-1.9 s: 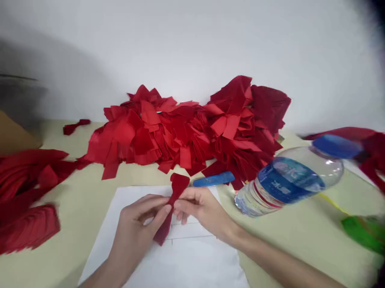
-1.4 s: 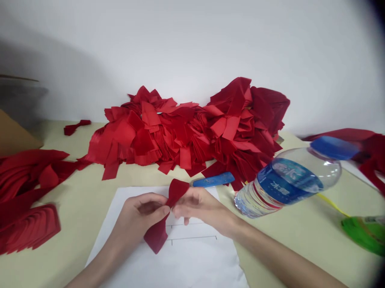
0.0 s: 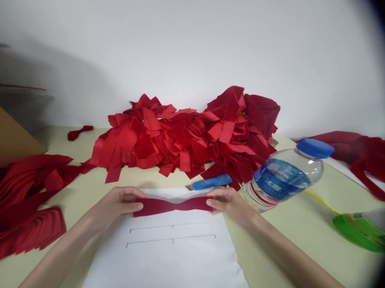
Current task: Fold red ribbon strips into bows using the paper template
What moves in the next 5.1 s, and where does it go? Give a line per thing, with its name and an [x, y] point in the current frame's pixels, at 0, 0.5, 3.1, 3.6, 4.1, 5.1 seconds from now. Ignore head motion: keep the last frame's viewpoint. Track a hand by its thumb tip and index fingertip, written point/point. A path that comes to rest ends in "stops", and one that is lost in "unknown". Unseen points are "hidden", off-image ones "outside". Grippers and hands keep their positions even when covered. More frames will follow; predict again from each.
dark red ribbon bow: [175, 206] [174, 213] hidden hidden hidden hidden
dark red velvet ribbon strip: hidden hidden hidden hidden [178, 210] [190, 213]
water bottle with blue cap: [283, 178] [283, 178] [283, 178] [283, 178] [283, 178] [313, 168]
left hand: [145, 203]/[146, 199] [141, 213]/[142, 208] unknown

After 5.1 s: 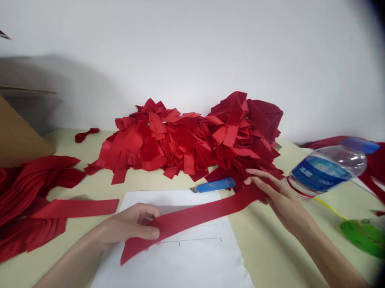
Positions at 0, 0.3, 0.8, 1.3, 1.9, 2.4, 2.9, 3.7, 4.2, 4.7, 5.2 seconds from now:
dark red velvet ribbon strip: [196, 215] [214, 237] [205, 194] [204, 227] [195, 238] [184, 224] [188, 208] [187, 206] [186, 204] [183, 212] [195, 234]
left hand: [160, 232]/[159, 222] [150, 247]/[153, 233] [174, 220]/[172, 216] [192, 263]/[202, 254] [186, 255]/[200, 260] [156, 219]/[163, 219] [154, 211]/[153, 212] [152, 208]/[149, 213] [153, 206]/[149, 212] [153, 210]/[154, 214] [190, 253]/[177, 251]
right hand: [257, 176]/[249, 170] [292, 167]/[281, 171] [265, 221]/[255, 205] [185, 236]/[185, 238] [182, 257]/[175, 222] [222, 230]/[217, 224] [225, 199]/[224, 201] [224, 195]/[229, 200] [224, 192]/[231, 199] [229, 186]/[228, 190] [198, 238]/[201, 241]

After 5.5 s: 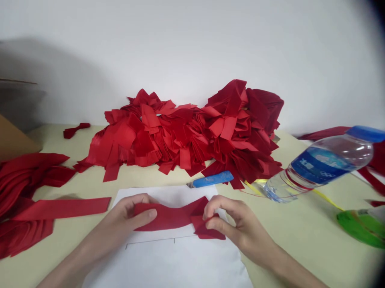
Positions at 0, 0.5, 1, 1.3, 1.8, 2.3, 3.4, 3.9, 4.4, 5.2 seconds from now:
dark red velvet ribbon strip: [177, 217] [189, 219] [191, 220] [184, 222] [182, 223] [182, 223] [180, 222] [183, 222] [186, 220] [186, 220]
left hand: [155, 207]/[155, 207] [126, 187]/[130, 216] [176, 214]/[181, 217] [176, 216]/[181, 216] [176, 216]/[181, 216] [176, 217]/[182, 217] [178, 204]/[187, 212] [180, 211]/[188, 216] [176, 210]/[183, 223] [176, 212]/[180, 221]
right hand: [210, 213]/[213, 217] [255, 202]/[256, 205] [215, 214]/[216, 218] [190, 212]/[189, 216] [186, 211]/[187, 213] [186, 211]/[186, 214] [188, 226]/[190, 236] [192, 232]/[192, 238] [195, 241]/[188, 234] [194, 242]/[190, 241]

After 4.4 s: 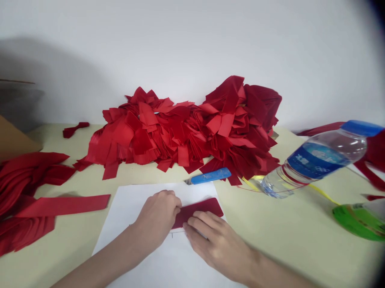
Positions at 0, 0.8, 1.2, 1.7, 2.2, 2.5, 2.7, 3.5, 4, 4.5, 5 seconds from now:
dark red velvet ribbon strip: [183, 215] [184, 215] [185, 220] [186, 219] [187, 218] [187, 218] [186, 217] [184, 234] [183, 227] stops
left hand: [174, 206]/[181, 218] [174, 207]/[177, 216] [175, 209]/[182, 219] [182, 208]/[185, 218] [182, 203]/[185, 220] [182, 203]/[183, 218] [182, 205]/[183, 216] [177, 242]/[180, 253] [176, 224]/[174, 233] [178, 222]/[176, 222] [172, 220]/[175, 235]
right hand: [192, 235]/[186, 228] [191, 236]/[188, 235] [189, 208]/[187, 212] [192, 206]/[189, 215] [190, 207]/[186, 212] [191, 209]/[189, 212] [190, 211]/[190, 212] [188, 249]/[195, 250] [191, 222]/[188, 230] [188, 223]/[186, 221] [190, 219]/[192, 225]

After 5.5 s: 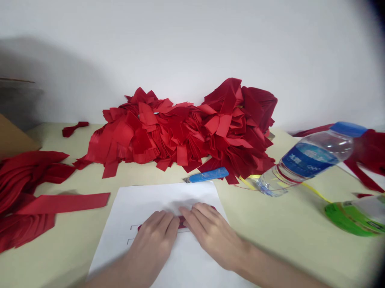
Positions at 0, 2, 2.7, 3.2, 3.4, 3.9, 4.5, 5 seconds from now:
left hand: [171, 224]/[179, 225] [177, 222]/[170, 227] [176, 225]/[169, 230] [178, 219]/[176, 230] [173, 223]/[174, 235] [171, 235]/[172, 240] [173, 221]/[172, 230] [179, 221]/[174, 233]
right hand: [196, 227]/[181, 213] [193, 221]/[195, 224] [192, 223]/[195, 228] [188, 220]/[191, 222] [191, 222]/[191, 228] [191, 235]/[192, 236] [182, 229]/[188, 225] [184, 219]/[189, 221]

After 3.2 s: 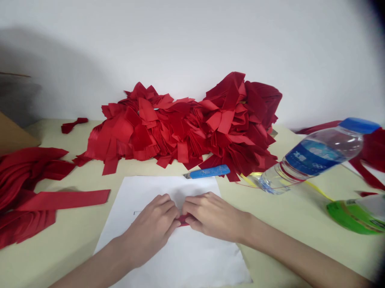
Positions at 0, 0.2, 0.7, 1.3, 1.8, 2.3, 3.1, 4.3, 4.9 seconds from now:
dark red velvet ribbon strip: [183, 220] [182, 222] [182, 223] [182, 223] [181, 219] [172, 210] [180, 224] [187, 249] [183, 232]
left hand: [178, 216]/[177, 227] [174, 220]/[175, 232] [172, 231]/[172, 237] [174, 218]/[172, 226] [180, 218]/[175, 230] [175, 203]/[173, 212] [176, 220]/[179, 228] [182, 263]/[191, 257] [175, 238]/[183, 249]
right hand: [188, 218]/[192, 219] [192, 220]/[192, 225] [192, 232]/[193, 233] [183, 226]/[188, 222] [184, 216]/[190, 219] [220, 169]/[219, 158] [185, 210]/[182, 215] [193, 260]/[190, 243] [194, 214]/[192, 201]

